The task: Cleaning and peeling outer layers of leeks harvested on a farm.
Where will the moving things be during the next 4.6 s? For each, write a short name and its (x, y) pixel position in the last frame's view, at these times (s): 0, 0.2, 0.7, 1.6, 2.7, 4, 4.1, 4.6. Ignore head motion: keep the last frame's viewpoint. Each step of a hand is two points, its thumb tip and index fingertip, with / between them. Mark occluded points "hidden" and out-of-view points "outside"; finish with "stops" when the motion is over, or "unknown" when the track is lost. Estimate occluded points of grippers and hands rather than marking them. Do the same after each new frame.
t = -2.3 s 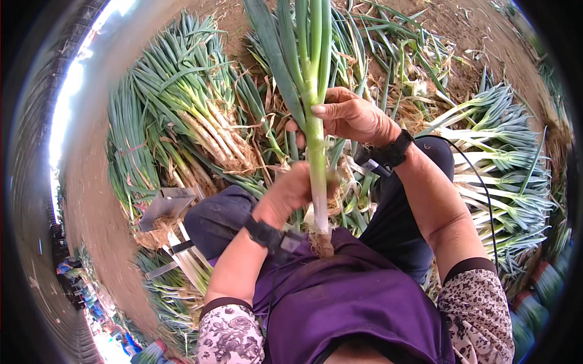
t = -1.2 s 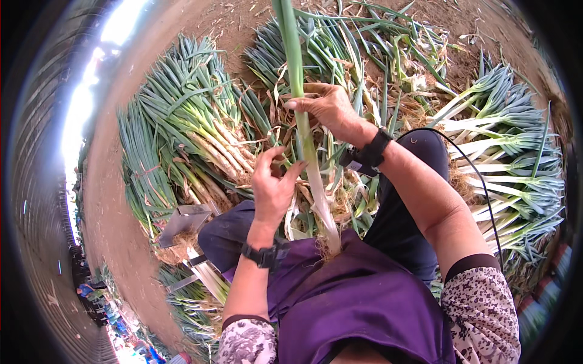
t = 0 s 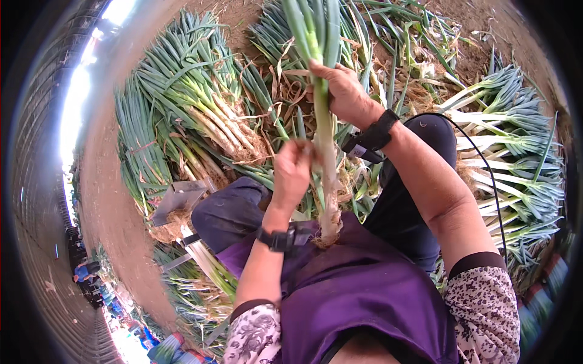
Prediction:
leek with long white stalk: (322, 114) (325, 114) (317, 119) (325, 126) (351, 113) (341, 128) (338, 128) (341, 121)
left hand: (313, 151)/(314, 148) (299, 155)/(291, 151) (313, 140)/(311, 143) (331, 163)/(322, 165) (344, 135)/(352, 136) (335, 154)/(339, 154) (334, 155)/(339, 155) (324, 158)/(327, 159)
right hand: (308, 77)/(310, 75) (312, 61)/(312, 71) (299, 66)/(301, 85) (301, 67)/(308, 78) (360, 40)/(331, 52) (324, 63)/(313, 88) (324, 63)/(311, 88) (323, 58)/(313, 81)

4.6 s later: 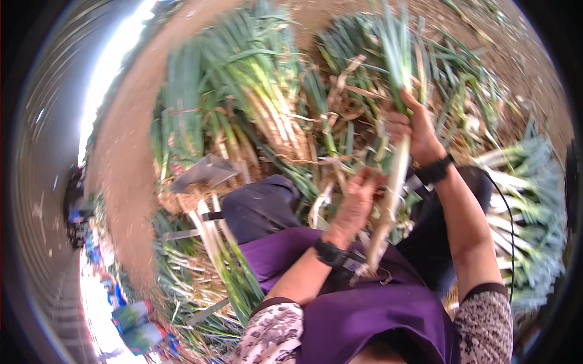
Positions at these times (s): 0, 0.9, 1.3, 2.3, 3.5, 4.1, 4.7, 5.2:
leek with long white stalk: (403, 147) (401, 152) (409, 137) (417, 137) (428, 134) (440, 110) (546, 197) hidden
left hand: (381, 176)/(383, 179) (381, 203)/(378, 206) (346, 210)/(342, 217) (366, 193)/(364, 194) (344, 215)/(344, 213) (369, 202)/(361, 171) (301, 168)/(308, 177) (386, 186)/(357, 160)
right hand: (402, 86)/(390, 104) (400, 85)/(389, 107) (420, 77)/(411, 94) (432, 78)/(426, 94) (446, 93)/(446, 104) (470, 89)/(464, 98) (557, 202)/(561, 187) (512, 121)/(510, 120)

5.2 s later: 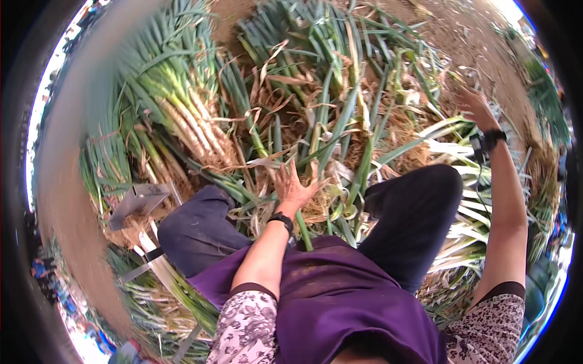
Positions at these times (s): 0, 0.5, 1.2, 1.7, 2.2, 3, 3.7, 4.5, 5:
leek with dry leaf wrapped around its top: (257, 144) (247, 133) (201, 188) (211, 191) (338, 134) (393, 117) (415, 122) (365, 131) (358, 132)
left hand: (327, 181)/(291, 157) (289, 184)/(285, 183) (260, 128)/(271, 131) (234, 128)/(242, 128) (310, 213)/(312, 207) (343, 100)/(350, 106) (348, 132)/(343, 131) (321, 121)/(318, 127) (299, 124)/(316, 120)
right hand: (464, 95)/(460, 93) (276, 177)/(284, 171) (274, 137)/(279, 145) (322, 188)/(318, 184) (317, 91)/(314, 87) (336, 69)/(336, 74) (349, 67)/(345, 69) (325, 86)/(318, 81) (336, 89)/(320, 74)

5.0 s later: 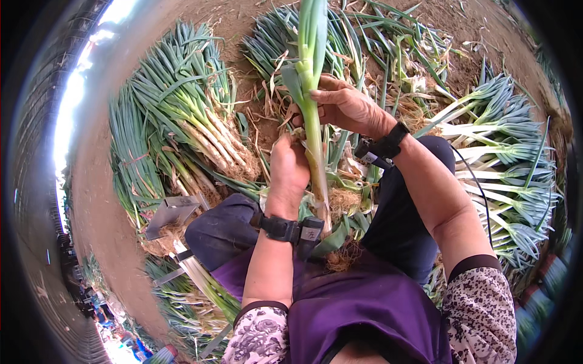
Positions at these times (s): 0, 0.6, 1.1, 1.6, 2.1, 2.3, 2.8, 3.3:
leek with dry leaf wrapped around its top: (312, 127) (318, 116) (323, 112) (314, 109) (315, 125) (309, 128) (320, 119) (349, 98)
left hand: (293, 129)/(307, 123) (315, 233)/(317, 231) (321, 183)/(316, 181) (312, 156)/(301, 153) (318, 152)/(312, 153) (312, 162)/(306, 164) (314, 165)/(308, 170) (295, 155)/(290, 155)
right hand: (314, 92)/(301, 82) (315, 81)/(311, 68) (319, 72)/(322, 64) (299, 86)/(323, 76) (299, 99)/(305, 91) (291, 105)/(313, 96) (307, 86)/(325, 82) (348, 51)/(348, 59)

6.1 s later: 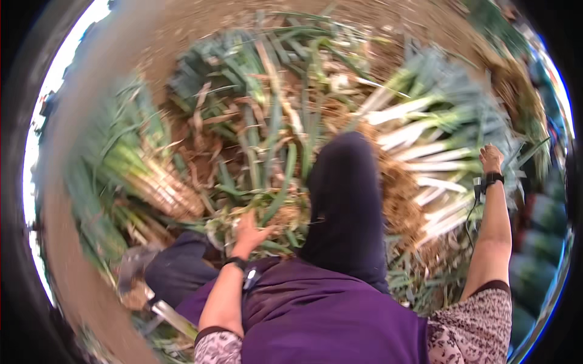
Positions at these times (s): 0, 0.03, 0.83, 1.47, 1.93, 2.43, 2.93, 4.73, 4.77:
thick leek with fanned leaves: hidden hidden (254, 121) (254, 121) (242, 107) (260, 163) (219, 184) (206, 143) (205, 143)
bunch of loose leek leaves: (259, 157) (259, 157) (241, 171) (263, 177) (222, 183) (222, 183) hidden hidden hidden
left hand: (274, 229)/(256, 211) (281, 228)/(257, 209) (231, 199)/(214, 205) (286, 209)/(273, 198) (225, 163)/(236, 162) (247, 167)/(258, 166) (211, 169)/(219, 166) (189, 143)/(202, 143) (189, 145)/(200, 143)
right hand: (489, 145)/(489, 143) (480, 131)/(479, 131) (253, 199)/(251, 190) (327, 116)/(327, 115) (258, 142)/(256, 135) (238, 142)/(252, 154) (252, 239)/(262, 249) (194, 110)/(191, 114) (194, 112)/(190, 115)

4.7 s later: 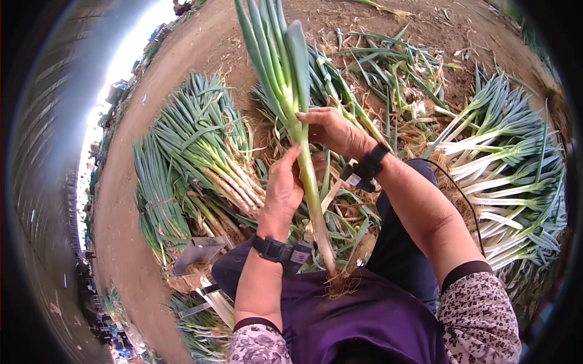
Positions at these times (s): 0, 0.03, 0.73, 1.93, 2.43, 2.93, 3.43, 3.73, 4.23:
thick leek with fanned leaves: (302, 150) (302, 150) (308, 160) (313, 159) (322, 147) (324, 151) (326, 158) (331, 161) (344, 145)
left hand: (304, 147)/(313, 149) (305, 148)/(312, 149) (303, 165)/(296, 163) (324, 180)/(313, 172) (327, 269)/(324, 267) (318, 183)/(311, 182) (324, 186)/(320, 181) (326, 188)/(323, 188) (329, 204)/(320, 213)
right hand: (302, 117)/(297, 120) (302, 120)/(295, 121) (294, 129)/(295, 114) (288, 132)/(308, 125) (310, 114)/(317, 112) (313, 116)/(307, 111) (311, 113)/(300, 119) (313, 118)/(300, 123) (335, 86)/(331, 98)

